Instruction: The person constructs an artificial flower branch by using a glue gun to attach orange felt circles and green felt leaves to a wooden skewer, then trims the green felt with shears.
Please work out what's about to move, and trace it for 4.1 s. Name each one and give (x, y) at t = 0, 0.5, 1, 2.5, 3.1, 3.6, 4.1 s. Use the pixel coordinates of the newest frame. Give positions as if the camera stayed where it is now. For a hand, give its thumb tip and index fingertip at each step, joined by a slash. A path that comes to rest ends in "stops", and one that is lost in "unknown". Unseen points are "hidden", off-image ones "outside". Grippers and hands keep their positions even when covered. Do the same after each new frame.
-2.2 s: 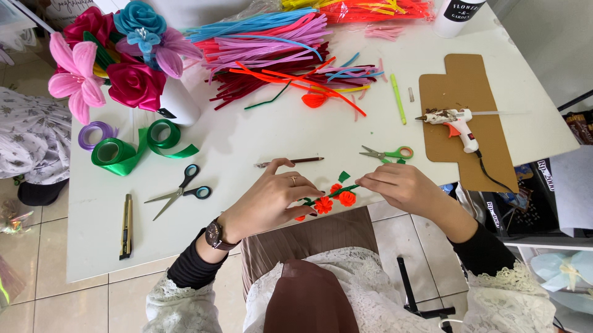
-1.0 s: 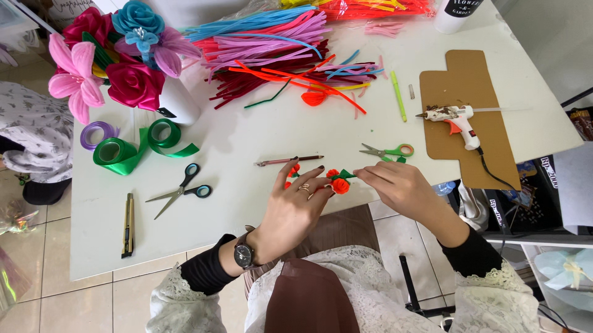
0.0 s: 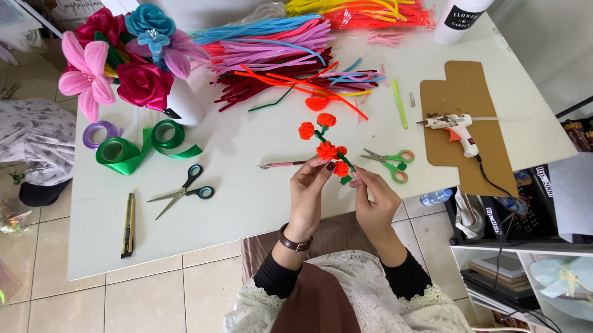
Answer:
flower branch with orange blossoms and green stem: (332, 150) (329, 150) (332, 148) (330, 137) (333, 150) (329, 154) (328, 153)
left hand: (332, 165)/(331, 161) (327, 164)/(330, 170) (204, 169)/(204, 188) (335, 169)/(343, 167) (335, 185)/(337, 180) (328, 190)/(331, 184) (330, 189)/(333, 186)
right hand: (362, 174)/(354, 170) (358, 175)/(352, 170) (365, 173)/(356, 168) (338, 176)/(339, 171) (328, 160)/(337, 142) (342, 159)/(342, 162) (394, 149)/(416, 134)

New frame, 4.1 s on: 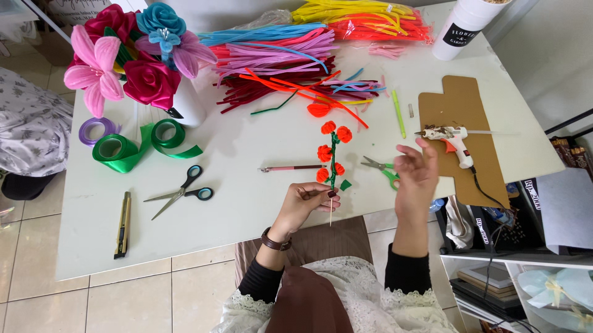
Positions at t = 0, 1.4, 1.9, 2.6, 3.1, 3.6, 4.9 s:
flower branch with orange blossoms and green stem: (333, 157) (334, 162) (336, 163) (340, 162) (336, 162) (340, 169) (339, 171)
left hand: (333, 193)/(336, 190) (333, 196)/(339, 196) (331, 199)/(339, 201) (338, 202)/(344, 201) (334, 196)/(339, 195) stops
right hand: (397, 156)/(419, 142) (334, 197)/(351, 167) (339, 196)/(343, 176) (347, 186)/(343, 189) (365, 182)/(373, 170) (340, 193)/(342, 182) (338, 202)/(336, 178)

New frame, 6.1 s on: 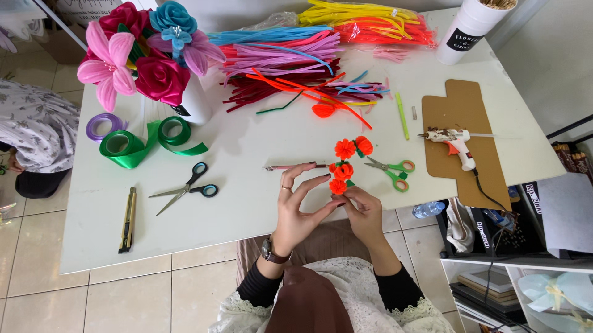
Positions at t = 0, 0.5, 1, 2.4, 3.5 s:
flower branch with orange blossoms and green stem: (344, 167) (339, 167) (328, 165) (275, 90) (274, 91)
left hand: (338, 200)/(328, 178) (336, 194)/(333, 183) (312, 182)/(306, 161) (280, 121)/(278, 112) (275, 117)/(277, 115)
right hand: (338, 196)/(335, 196) (332, 202)/(328, 201) (331, 197)/(331, 195) (281, 135)/(280, 132) (280, 138)/(278, 137)

